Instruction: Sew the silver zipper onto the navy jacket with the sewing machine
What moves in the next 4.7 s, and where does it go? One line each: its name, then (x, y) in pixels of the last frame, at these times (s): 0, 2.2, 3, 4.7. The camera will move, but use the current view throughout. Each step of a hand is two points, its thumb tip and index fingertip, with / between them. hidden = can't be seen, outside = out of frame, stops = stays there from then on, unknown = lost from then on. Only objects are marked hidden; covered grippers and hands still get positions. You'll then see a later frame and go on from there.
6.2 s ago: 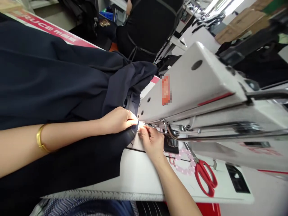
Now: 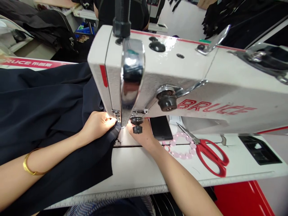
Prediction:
red-handled scissors: (205, 150) (205, 150) (205, 150) (209, 174)
left hand: (113, 119)/(106, 127) (117, 121)/(106, 127) (115, 119)/(108, 127) (119, 172)/(119, 170)
right hand: (129, 123)/(128, 126) (123, 123)/(124, 125) (122, 123)/(125, 127) (217, 193)/(212, 174)

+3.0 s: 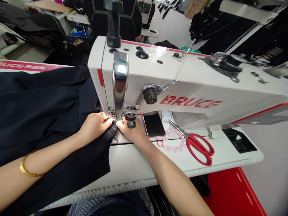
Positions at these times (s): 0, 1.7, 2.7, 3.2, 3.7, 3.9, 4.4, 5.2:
red-handled scissors: (194, 143) (198, 164) (183, 165) (179, 154) (174, 143) (173, 139) stops
left hand: (111, 118)/(105, 126) (116, 164)/(116, 164) (113, 155)/(116, 158) (109, 118)/(107, 125) (107, 120)/(109, 122) stops
right hand: (118, 122)/(121, 126) (204, 179)/(200, 163) (183, 173)/(184, 162) unknown

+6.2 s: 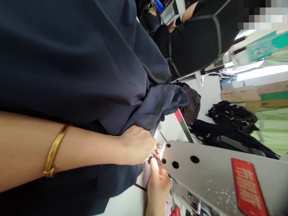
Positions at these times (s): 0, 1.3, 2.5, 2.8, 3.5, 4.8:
left hand: (142, 148)/(142, 152) (142, 148)/(142, 153) (142, 150)/(141, 153) (144, 148)/(142, 153) (143, 148)/(142, 152) (151, 148)/(140, 150)
right hand: (154, 158)/(154, 151) (154, 160)/(153, 158) (154, 158)/(155, 155) (154, 158)/(153, 154) (152, 156)/(151, 150) unknown

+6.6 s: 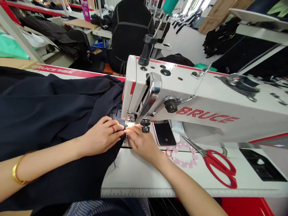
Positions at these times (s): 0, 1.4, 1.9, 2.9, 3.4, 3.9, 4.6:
left hand: (119, 137)/(123, 134) (118, 153)/(121, 136) (100, 135)/(104, 132) (114, 147)/(126, 142) (118, 129)/(123, 128) (125, 135)/(129, 135) (118, 135)/(121, 136)
right hand: (132, 135)/(125, 133) (123, 152)/(125, 152) (108, 202)/(118, 196) (120, 162)/(124, 157) (123, 149)/(123, 138) (125, 153)/(122, 145) (129, 149)/(127, 149)

